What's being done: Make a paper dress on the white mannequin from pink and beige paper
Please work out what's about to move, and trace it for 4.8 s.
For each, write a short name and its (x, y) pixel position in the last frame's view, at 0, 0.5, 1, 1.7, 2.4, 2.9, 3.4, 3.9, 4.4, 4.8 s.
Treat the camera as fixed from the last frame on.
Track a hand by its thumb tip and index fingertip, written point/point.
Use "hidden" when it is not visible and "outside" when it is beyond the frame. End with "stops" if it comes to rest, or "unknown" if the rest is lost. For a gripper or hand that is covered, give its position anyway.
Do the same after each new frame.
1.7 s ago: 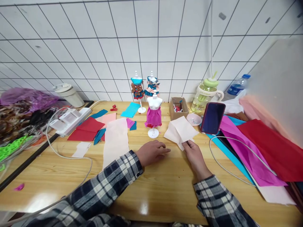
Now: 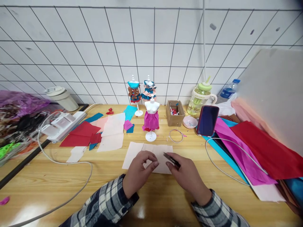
beige paper strip: (148, 156) (148, 156) (148, 156) (154, 161) (151, 162) (153, 155) stops
black thread snips: (172, 160) (160, 162) (180, 109) (189, 149) stops
left hand: (157, 161)/(155, 164) (154, 156)/(160, 157) (156, 168)/(163, 164) (156, 166)/(159, 156) (135, 167)/(141, 158) (142, 164)/(145, 160) (136, 169)/(139, 162) (132, 161)/(131, 161) (132, 156)/(127, 155) (137, 159)/(134, 146)
right hand: (167, 165)/(163, 156) (160, 157)/(155, 155) (177, 109)/(179, 107) (170, 157)/(167, 147) (164, 179)/(163, 157) (152, 176)/(154, 163) (160, 165)/(160, 166) (160, 167)/(160, 164) (160, 161)/(164, 165) (161, 161)/(166, 165)

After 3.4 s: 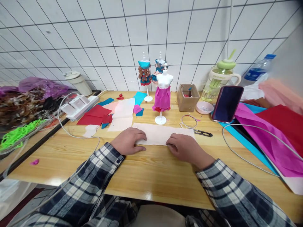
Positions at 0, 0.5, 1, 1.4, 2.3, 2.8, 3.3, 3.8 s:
left hand: (145, 147)/(147, 141) (141, 139)/(139, 140) (140, 136)/(136, 135) (146, 137)/(143, 125) (138, 141)/(136, 133) (136, 135)/(136, 131) (143, 144)/(147, 139) (151, 164)/(154, 142)
right hand: (170, 145)/(169, 147) (169, 147)/(169, 145) (169, 142)/(173, 146) (170, 142)/(175, 146) (172, 144)/(176, 147) stops

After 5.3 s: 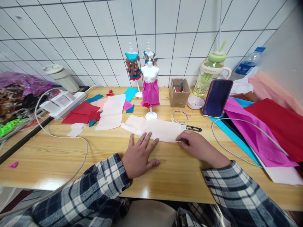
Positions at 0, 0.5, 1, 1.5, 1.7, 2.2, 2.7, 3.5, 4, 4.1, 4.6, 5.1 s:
left hand: (160, 161)/(159, 140) (160, 160)/(158, 139) (159, 160)/(157, 140) (159, 160)/(158, 140) (159, 159)/(158, 139) (160, 160)/(161, 140) (159, 159)/(160, 140) (159, 159)/(159, 140) (176, 175)/(177, 150) (177, 175)/(178, 148) (179, 170)/(179, 148) (179, 169)/(180, 148)
right hand: (182, 142)/(177, 142) (184, 141)/(176, 139) (186, 142)/(179, 138) (180, 141)/(181, 137) (181, 142)/(182, 138) (168, 152)/(163, 136) (176, 155)/(173, 141) (180, 144)/(181, 144) (182, 146)/(181, 142) (182, 146)/(182, 138) (184, 146)/(183, 135) (194, 156)/(187, 145)

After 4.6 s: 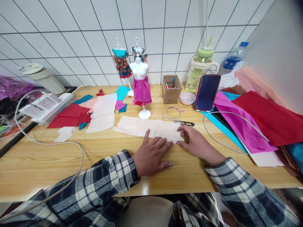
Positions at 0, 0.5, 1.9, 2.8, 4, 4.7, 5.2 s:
beige paper strip: (149, 129) (148, 128) (158, 135) (161, 135) (159, 135) (161, 137) (158, 135)
left hand: (174, 165)/(174, 144) (174, 164)/(174, 144) (132, 143)/(133, 132) (129, 131)/(128, 123) (129, 141)/(130, 134) (130, 138)/(134, 139) (127, 139)/(128, 138)
right hand: (179, 141)/(177, 131) (188, 150)/(181, 141) (170, 166)/(163, 146) (142, 156)/(137, 136) (146, 148)/(145, 139) (147, 145)/(149, 143) (153, 142)/(152, 142)

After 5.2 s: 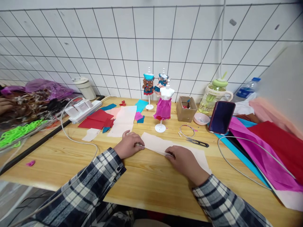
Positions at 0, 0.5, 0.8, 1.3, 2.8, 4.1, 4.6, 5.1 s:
left hand: (144, 147)/(144, 147) (145, 143)/(142, 144) (145, 143)/(141, 142) (162, 164)/(166, 149) (163, 169)/(165, 153) (149, 139)/(146, 138) (148, 140)/(146, 138) (149, 144)/(153, 136)
right hand: (168, 155)/(166, 155) (171, 157)/(172, 159) (172, 155)/(175, 158) (172, 154)/(175, 158) (172, 153)/(177, 156) (167, 171)/(164, 152) (151, 164)/(150, 145) (149, 170)/(151, 145)

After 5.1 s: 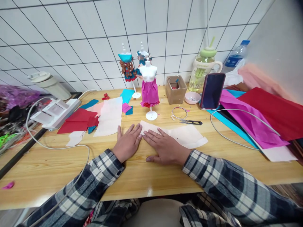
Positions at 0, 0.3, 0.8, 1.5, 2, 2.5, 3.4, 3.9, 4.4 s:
beige paper strip: (172, 134) (170, 133) (163, 134) (161, 133) stops
left hand: (142, 136)/(145, 127) (144, 140)/(141, 127) (159, 145)/(160, 137) (157, 138)/(156, 138) (157, 137)/(157, 137) (157, 137)/(156, 136) (154, 136)/(154, 135) (156, 155)/(163, 139) (155, 152)/(159, 135)
right hand: (146, 162)/(143, 137) (158, 150)/(154, 130) (179, 153)/(177, 139) (180, 143)/(178, 143) (184, 138)/(181, 140) (187, 140)/(186, 141) (189, 138)/(190, 142) (190, 138)/(191, 143) (192, 140)/(194, 144)

